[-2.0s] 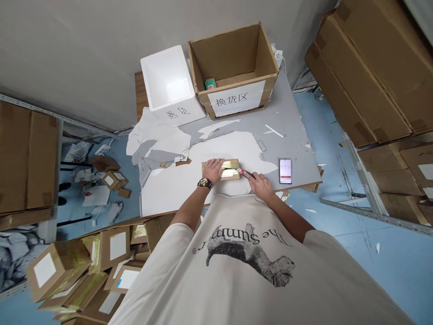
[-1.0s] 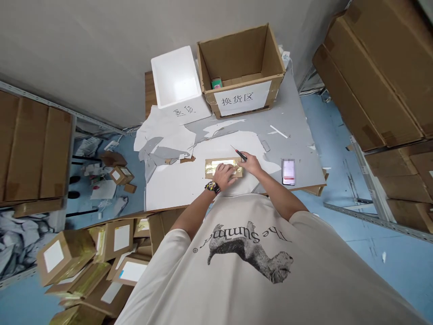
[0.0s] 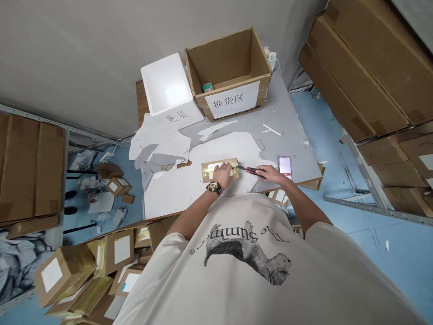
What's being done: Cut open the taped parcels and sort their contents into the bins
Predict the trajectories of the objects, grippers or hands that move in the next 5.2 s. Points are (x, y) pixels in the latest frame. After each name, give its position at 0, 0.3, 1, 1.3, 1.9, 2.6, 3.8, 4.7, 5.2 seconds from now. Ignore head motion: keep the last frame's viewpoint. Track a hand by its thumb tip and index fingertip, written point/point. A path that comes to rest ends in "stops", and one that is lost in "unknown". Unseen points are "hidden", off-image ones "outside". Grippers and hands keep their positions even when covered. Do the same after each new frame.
red and black utility knife: (250, 170) (248, 168) (256, 164) (240, 158) (189, 179) (197, 178) (195, 185) (194, 186) (199, 185)
left hand: (233, 179)/(233, 168) (233, 178)/(232, 165) (231, 178)/(231, 162) (233, 170)/(229, 161) (191, 177)/(190, 172) (195, 181)/(200, 176) (192, 188)/(198, 184) (192, 192)/(196, 184) (195, 193)/(202, 186)
right hand: (255, 172)/(258, 176) (253, 170)/(255, 175) (260, 167)/(259, 170) (238, 169)/(236, 159) (218, 181)/(215, 170) (218, 179)/(218, 173) (215, 176)/(216, 171) (214, 170)/(213, 161) (215, 172)/(212, 163)

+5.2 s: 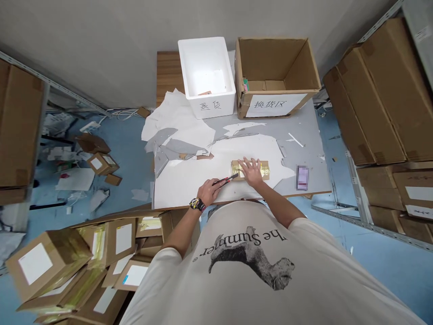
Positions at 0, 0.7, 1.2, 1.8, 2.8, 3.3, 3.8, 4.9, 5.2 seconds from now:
red and black utility knife: (224, 181) (225, 177) (225, 176) (225, 178) (222, 173) (226, 170) (227, 169) (220, 169) (211, 168)
left hand: (220, 187)/(226, 181) (222, 184)/(228, 177) (220, 185)/(227, 177) (221, 184)/(224, 173) (219, 178)/(223, 170) (223, 175)/(227, 167) (222, 174)/(228, 167) (217, 172)/(222, 165) (208, 172)/(211, 164)

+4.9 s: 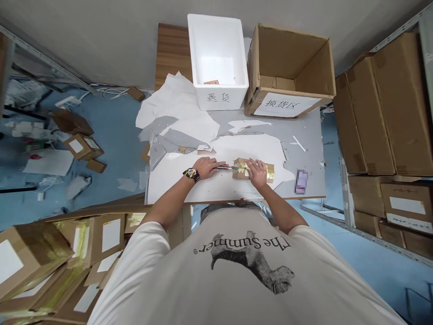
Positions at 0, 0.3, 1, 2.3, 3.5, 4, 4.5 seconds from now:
red and black utility knife: (223, 167) (213, 165) (220, 175) (210, 169) hidden (210, 172) (210, 172)
left hand: (219, 170)/(224, 163) (209, 169)/(212, 160) (218, 179)/(223, 170) (205, 175)/(207, 166) (246, 173)/(248, 167) (238, 178)/(249, 158) (240, 173)/(247, 148)
right hand: (247, 167)/(244, 160) (248, 166)/(244, 160) (248, 168)/(244, 160) (256, 166)/(251, 160) (261, 180)/(262, 174) (263, 179)/(274, 166) (261, 176)/(269, 153)

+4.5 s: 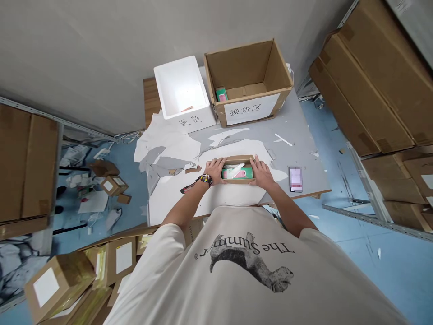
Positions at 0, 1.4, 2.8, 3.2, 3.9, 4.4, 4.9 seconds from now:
green product box: (237, 172) (235, 166) (237, 187) (235, 187) (234, 190) stops
left hand: (227, 184)/(228, 158) (229, 179)/(225, 158) (238, 192)/(235, 181) (238, 191)/(234, 180) (237, 193)/(234, 183) (235, 192)/(234, 177) (237, 192)/(234, 182)
right hand: (249, 183)/(250, 158) (242, 172)/(241, 159) (246, 184)/(243, 185) (245, 187)/(243, 188) (237, 188)/(239, 181) (236, 189)/(235, 181) (234, 190)/(236, 184)

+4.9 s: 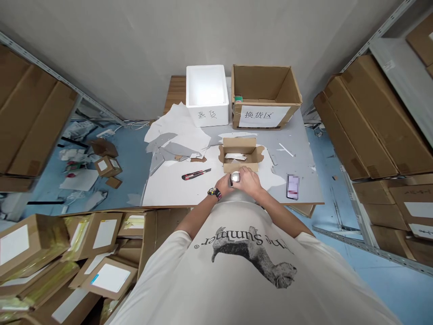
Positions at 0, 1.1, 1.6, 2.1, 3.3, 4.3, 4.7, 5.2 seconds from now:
pink bottle with silver lid: (235, 178) (246, 157) (241, 153) (244, 144) (249, 152) (240, 165) (235, 170) (233, 174)
left hand: (236, 187)/(234, 178) (218, 184)/(216, 174) (238, 140)/(254, 151) (238, 140)/(249, 147) (245, 156)/(247, 156) (224, 187)/(225, 175) (225, 186)/(226, 177) (231, 188)/(228, 176)
right hand: (236, 180)/(238, 175) (258, 151)/(261, 145) (251, 128)/(244, 123) (249, 128)/(245, 131) (255, 137)/(245, 142) (241, 165)/(247, 148) (234, 175)/(236, 159) (232, 179)/(227, 167)

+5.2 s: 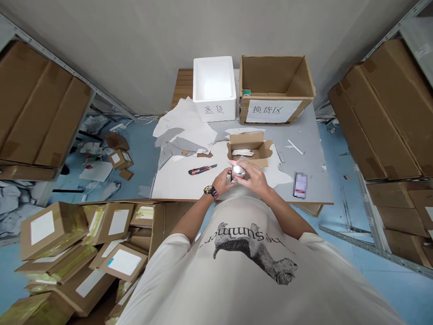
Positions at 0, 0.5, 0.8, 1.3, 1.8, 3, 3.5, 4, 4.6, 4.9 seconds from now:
green product box: (231, 177) (234, 179) (235, 179) (237, 178) (238, 180) (260, 82) (263, 93) (260, 94) (278, 89) hidden
pink bottle with silver lid: (237, 171) (235, 178) (236, 177) (237, 177) (238, 180) (261, 77) (263, 90) (259, 93) hidden hidden
left hand: (235, 184)/(232, 172) (236, 186)/(234, 168) (236, 186)/(235, 168) (236, 186)/(234, 175) (237, 187)/(235, 177) (259, 89)/(259, 76) unknown
right hand: (237, 176)/(232, 164) (239, 183)/(237, 177) (236, 178)/(233, 171) (253, 180)/(247, 178) (239, 187)/(242, 176) (263, 81)/(266, 75) (262, 99)/(264, 93) (260, 101)/(259, 89) (269, 135)/(269, 139) (256, 145)/(256, 152)

